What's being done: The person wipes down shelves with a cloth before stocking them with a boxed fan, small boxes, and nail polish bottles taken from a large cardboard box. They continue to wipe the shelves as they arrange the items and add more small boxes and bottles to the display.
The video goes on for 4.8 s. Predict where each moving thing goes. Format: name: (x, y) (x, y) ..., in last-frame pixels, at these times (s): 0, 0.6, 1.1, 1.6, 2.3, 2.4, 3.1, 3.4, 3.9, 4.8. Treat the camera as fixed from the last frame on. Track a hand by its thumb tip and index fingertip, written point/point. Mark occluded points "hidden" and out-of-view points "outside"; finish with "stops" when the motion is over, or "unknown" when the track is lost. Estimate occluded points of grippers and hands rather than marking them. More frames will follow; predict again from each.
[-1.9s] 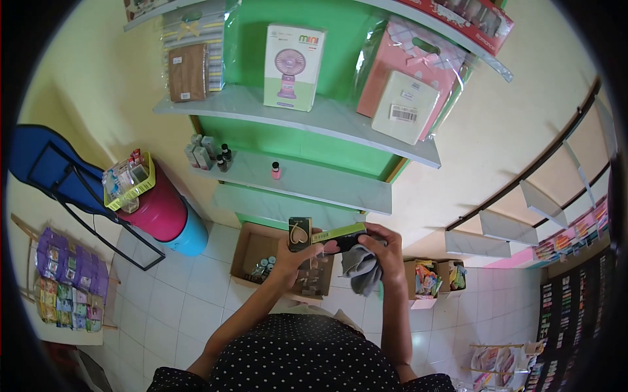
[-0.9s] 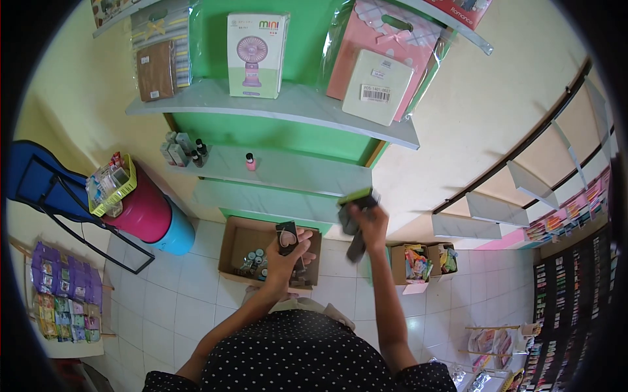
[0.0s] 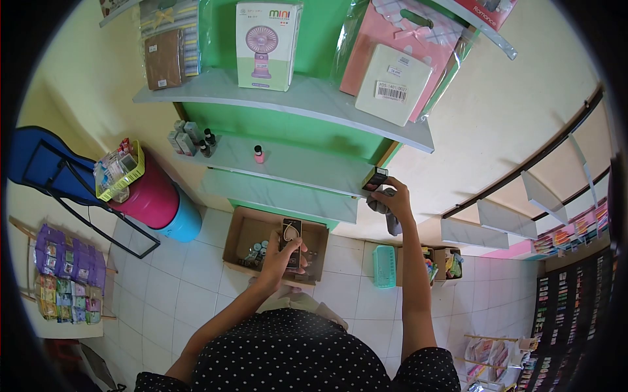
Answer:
grey cloth: (385, 209) (379, 207) (375, 204) (374, 205) (376, 265) (357, 295) (281, 320) (269, 341) stops
black box with beige heart: (291, 238) (340, 167) (353, 172) stops
black box with heart outline: hidden hidden hidden hidden hidden hidden (242, 265) (242, 265) (245, 267) (259, 270)
left hand: (301, 239)/(294, 239) (341, 175)/(338, 158) (350, 182)/(348, 173) (352, 184)/(350, 175) (291, 236)/(292, 227) (279, 255)/(283, 247) (245, 257)/(247, 254) (250, 262)/(245, 262) (246, 260)/(242, 257) (268, 262)/(265, 262)
right hand: (375, 192)/(381, 180) (372, 194)/(379, 184) (369, 189)/(380, 187) (369, 190)/(379, 184) (383, 251)/(389, 248) (365, 281)/(371, 279) (287, 317)/(290, 318) (275, 338)/(277, 339) unknown

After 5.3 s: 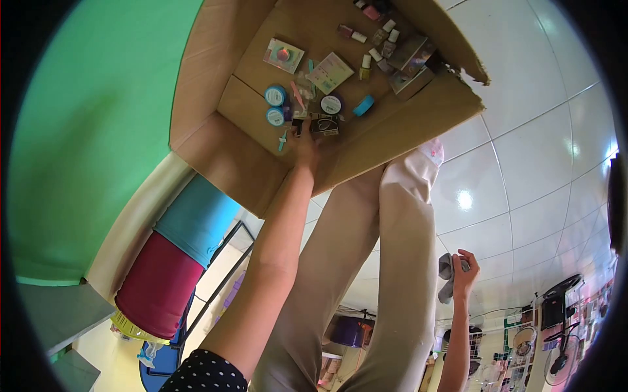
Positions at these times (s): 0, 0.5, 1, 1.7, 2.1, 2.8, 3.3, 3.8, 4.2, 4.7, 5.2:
grey cloth: (446, 275) (428, 335) hidden hidden hidden hidden hidden hidden hidden hidden hidden
black box with heart outline: (325, 125) (322, 267) outside hidden hidden hidden hidden hidden hidden hidden hidden
black and gold box: (299, 125) (327, 238) hidden hidden hidden hidden hidden hidden hidden hidden hidden
left hand: (306, 117)/(298, 120) (321, 249)/(326, 200) unknown
right hand: (457, 256)/(459, 252) (433, 323)/(445, 299) unknown

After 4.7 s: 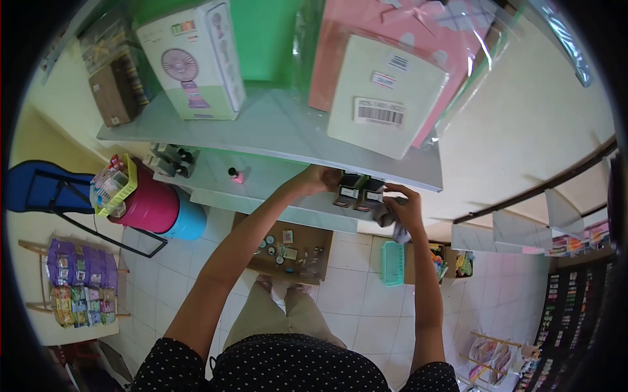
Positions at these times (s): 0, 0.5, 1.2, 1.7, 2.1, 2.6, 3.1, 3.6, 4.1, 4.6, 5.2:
grey cloth: (391, 222) (397, 284) (335, 317) (313, 306) (237, 216) (281, 290) (338, 276) (342, 293) (366, 271) (394, 208) hidden
black box with heart outline: (349, 180) (346, 177) (346, 177) (346, 177) (346, 177) (346, 177) (346, 176) (312, 180) (310, 188) (310, 187) (319, 190)
pink nail polish bottle: (237, 176) (237, 176) (238, 178) (218, 178) stops
left hand: (336, 193)/(344, 170) (232, 185)/(226, 164) (243, 187)/(243, 172) (222, 185)/(222, 174) (225, 184)/(224, 173) (198, 203)/(191, 184) (333, 185)/(340, 159) (305, 187)/(307, 174) (301, 196)/(302, 184) (301, 197)/(302, 185) (309, 199)/(309, 187)
right hand: (388, 201)/(388, 188) (409, 264)/(413, 259) (346, 298)/(350, 293) (323, 286)/(325, 282) (244, 216)/(247, 202) (289, 269)/(289, 264) (357, 257)/(363, 254) (361, 276)/(366, 274) (383, 251)/(387, 243) (379, 190)/(391, 175) unknown

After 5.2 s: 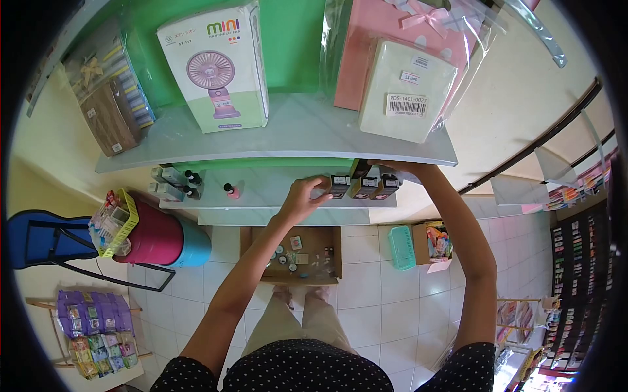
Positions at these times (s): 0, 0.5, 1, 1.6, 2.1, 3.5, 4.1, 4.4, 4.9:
grey cloth: hidden hidden hidden (429, 192) (310, 289) (345, 340) stops
pink nail polish bottle: (232, 191) (232, 191) (232, 191) (232, 191) (232, 191) (236, 191) (265, 188) (253, 188) (241, 191)
left hand: (330, 197)/(328, 185) (331, 198)/(329, 183) (336, 200)/(332, 171) (332, 205)/(323, 171) (245, 219)/(227, 203) (237, 196)/(230, 186) (263, 195)/(257, 185) (253, 195)/(246, 185) (239, 199)/(231, 186)

